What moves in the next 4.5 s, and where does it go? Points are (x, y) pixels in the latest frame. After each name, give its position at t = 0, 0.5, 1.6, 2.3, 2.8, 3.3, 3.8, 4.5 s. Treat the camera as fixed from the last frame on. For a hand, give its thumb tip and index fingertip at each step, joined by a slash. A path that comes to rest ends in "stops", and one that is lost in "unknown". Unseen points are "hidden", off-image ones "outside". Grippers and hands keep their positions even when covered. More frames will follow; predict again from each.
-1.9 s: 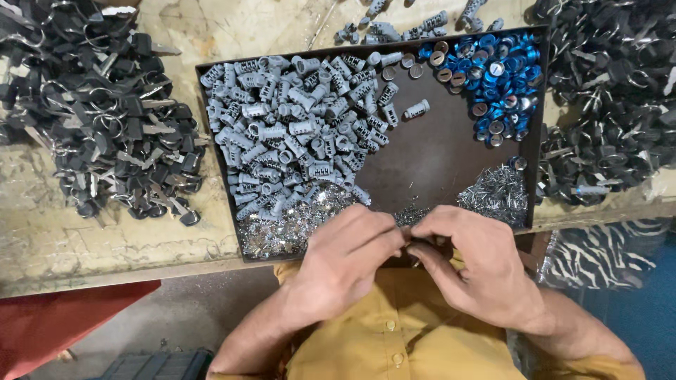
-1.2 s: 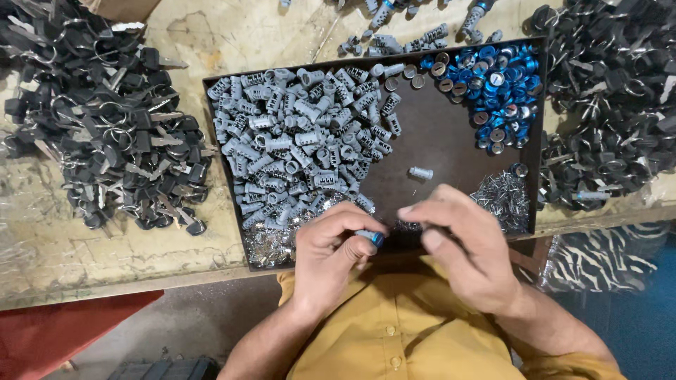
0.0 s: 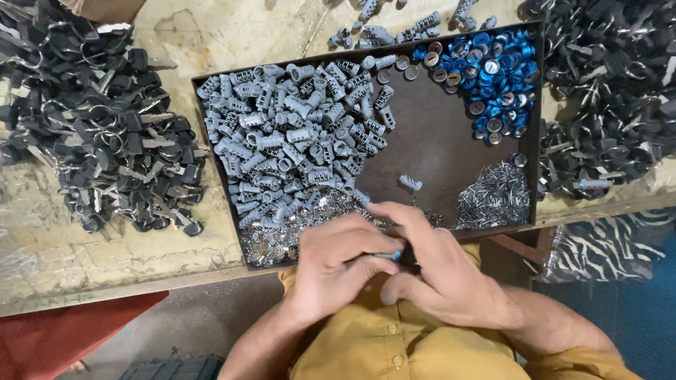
black-headed keys on a ring: (409, 260) (448, 124) hidden hidden hidden hidden hidden hidden
small metal lock shutter: hidden hidden hidden (361, 228) (384, 262) (408, 272) (411, 264) (390, 246)
left hand: (395, 266)/(393, 246) (349, 245)/(349, 221) (292, 247)/(301, 241) (354, 242)/(347, 233) (378, 267)/(377, 262) (401, 273)/(402, 272) (406, 272)/(402, 263) (384, 250)/(377, 251)
right hand: (385, 281)/(376, 206) (442, 169)/(432, 108) (364, 224)/(360, 217) (380, 224)/(375, 215) (385, 269)/(390, 255) (405, 276)/(414, 270) (408, 263)/(417, 254) (456, 180)/(457, 169)

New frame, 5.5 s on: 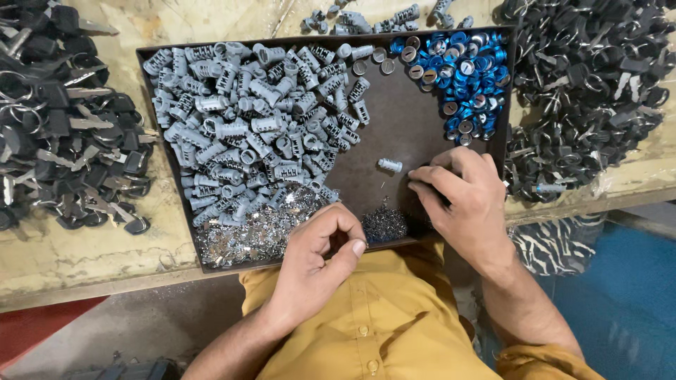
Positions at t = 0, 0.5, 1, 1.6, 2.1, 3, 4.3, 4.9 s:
small metal lock shutter: (365, 243) (376, 241) (388, 238) (390, 241) (385, 229) (373, 221) (365, 245) (377, 241)
left hand: (357, 247)/(352, 248) (371, 243)/(367, 244) (381, 237)/(379, 241) (382, 243)/(378, 243) (378, 231)/(375, 228) (366, 221)/(367, 227) (358, 247)/(356, 248) (371, 240)/(371, 242)
right hand: (417, 184)/(418, 176) (417, 217)/(417, 211) (396, 237)/(401, 235) (395, 240)/(399, 235) (391, 229)/(394, 227) (392, 228)/(395, 212) (393, 231)/(397, 222) (383, 241)/(391, 233)

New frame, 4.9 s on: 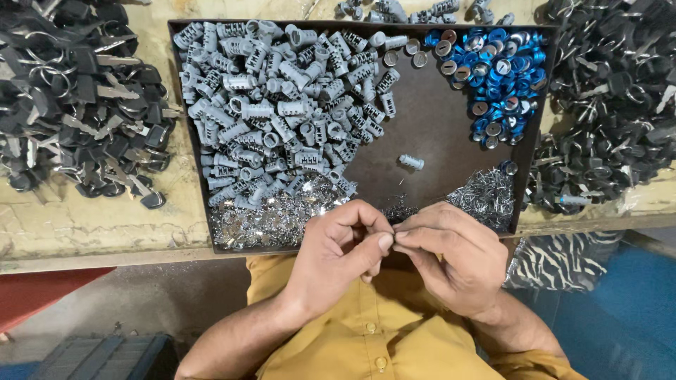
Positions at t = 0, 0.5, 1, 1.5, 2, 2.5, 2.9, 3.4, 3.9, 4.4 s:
grey slotted lock cylinder: (411, 161) (411, 161) (411, 161) (411, 161) (411, 161) (411, 161) (411, 161) (413, 144) (410, 231) (403, 238)
small metal lock shutter: (393, 239) (395, 235) (398, 235) (384, 239) (400, 249) (411, 241) (413, 241) (381, 222) (395, 235) (395, 238)
left hand: (387, 237)/(387, 239) (389, 239)/(388, 237) (391, 238)/(392, 235) (378, 237)/(378, 236) (395, 249)/(392, 249) (405, 238)/(404, 240) (404, 243)/(402, 241) (377, 221)/(373, 227) (392, 233)/(385, 238) (392, 239)/(380, 239)
right hand: (399, 239)/(409, 231) (405, 236)/(408, 226) (411, 233)/(418, 218) (496, 222)/(499, 211) (500, 221)/(504, 220) (414, 243)/(428, 239) (411, 244)/(431, 236) (421, 165)/(413, 139) (419, 234)/(411, 218) (401, 236)/(416, 225)

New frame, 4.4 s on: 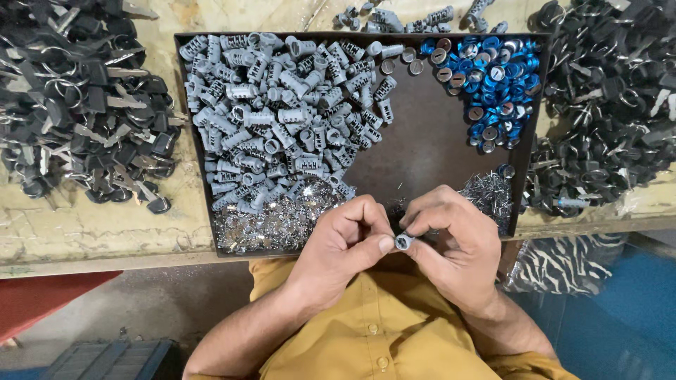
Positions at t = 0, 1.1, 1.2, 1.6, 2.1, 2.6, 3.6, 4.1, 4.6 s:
grey slotted lock cylinder: (402, 242) (399, 246) (400, 245) (399, 227) hidden hidden hidden (364, 232) (377, 239)
blue lock cap: hidden hidden hidden hidden hidden (464, 131) (401, 194) (368, 226) (381, 233)
left hand: (391, 243)/(379, 243) (391, 250)/(371, 244) (391, 248)/(373, 242) (391, 238)/(389, 227) (378, 221)/(375, 217) (365, 233)/(362, 227) (388, 255)/(383, 200) (362, 231)/(371, 221) (376, 238)/(383, 228)
right hand: (400, 240)/(415, 228) (398, 240)/(414, 239) (399, 242)/(414, 240) (410, 226)/(418, 226) (399, 202)/(410, 172) (470, 131)/(474, 120) (380, 269)/(392, 234) (555, 178)/(566, 149) (602, 156)/(640, 141)

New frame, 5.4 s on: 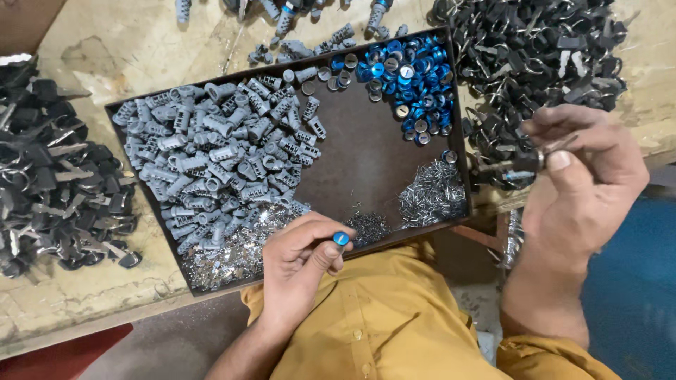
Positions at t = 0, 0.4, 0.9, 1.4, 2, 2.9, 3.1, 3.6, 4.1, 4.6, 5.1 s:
grey slotted lock cylinder: (340, 244) (340, 238) (338, 235) (336, 232) (321, 160) stops
blue lock cap: (341, 239) (342, 234) (343, 232) (344, 231) (330, 153) stops
black-headed keys on a ring: (531, 159) (372, 234) (368, 240) (366, 225) (342, 144) stops
small metal lock shutter: hidden hidden hidden hidden hidden (331, 280) (343, 287) (333, 268) (322, 264) (326, 258) (348, 240)
left hand: (338, 241)/(348, 234) (338, 232)/(347, 226) (341, 254)/(339, 224) (335, 245)/(338, 214) (269, 248)/(262, 240) (327, 285)/(325, 274) (337, 288)/(338, 290) (329, 270)/(324, 275) (317, 266)/(312, 269) (322, 259)/(317, 265) (342, 242)/(344, 245)
right hand: (554, 150)/(556, 152) (384, 237)/(376, 226) (375, 244)/(367, 231) (372, 233)/(372, 213) (349, 193)/(342, 176) (339, 279)/(331, 271) (341, 292)/(342, 285) (369, 224)/(367, 208) (366, 199)/(356, 194) (353, 194)/(351, 187) (353, 242)/(353, 234)

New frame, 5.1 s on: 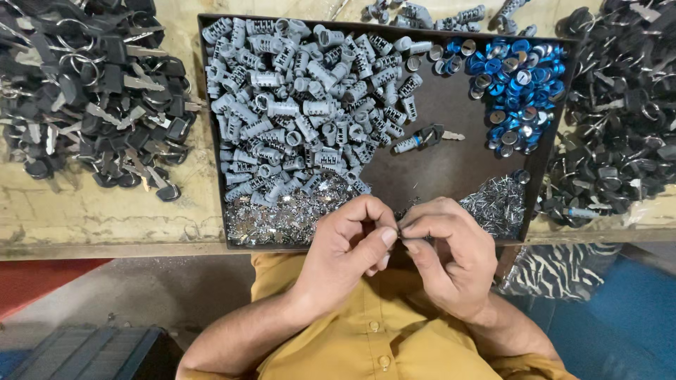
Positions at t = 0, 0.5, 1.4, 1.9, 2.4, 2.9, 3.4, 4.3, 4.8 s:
small metal lock shutter: (399, 233) (401, 237) (377, 230) (382, 233) (380, 232) (388, 227) (399, 229) (405, 234) (378, 222)
left hand: (392, 233)/(391, 236) (394, 237)/(392, 239) (371, 231)/(372, 230) (377, 233)/(376, 234) (376, 233)/(375, 234) (383, 227)/(381, 230) (388, 227)/(393, 231) (397, 236)/(395, 235) (370, 222)/(367, 225)
right hand: (405, 237)/(411, 229) (411, 236)/(413, 227) (423, 196)/(429, 188) (422, 189)/(434, 187) (424, 185)/(425, 177) (411, 202)/(417, 194) (403, 234)/(417, 228) (407, 236)/(418, 228) (361, 139)/(361, 113)

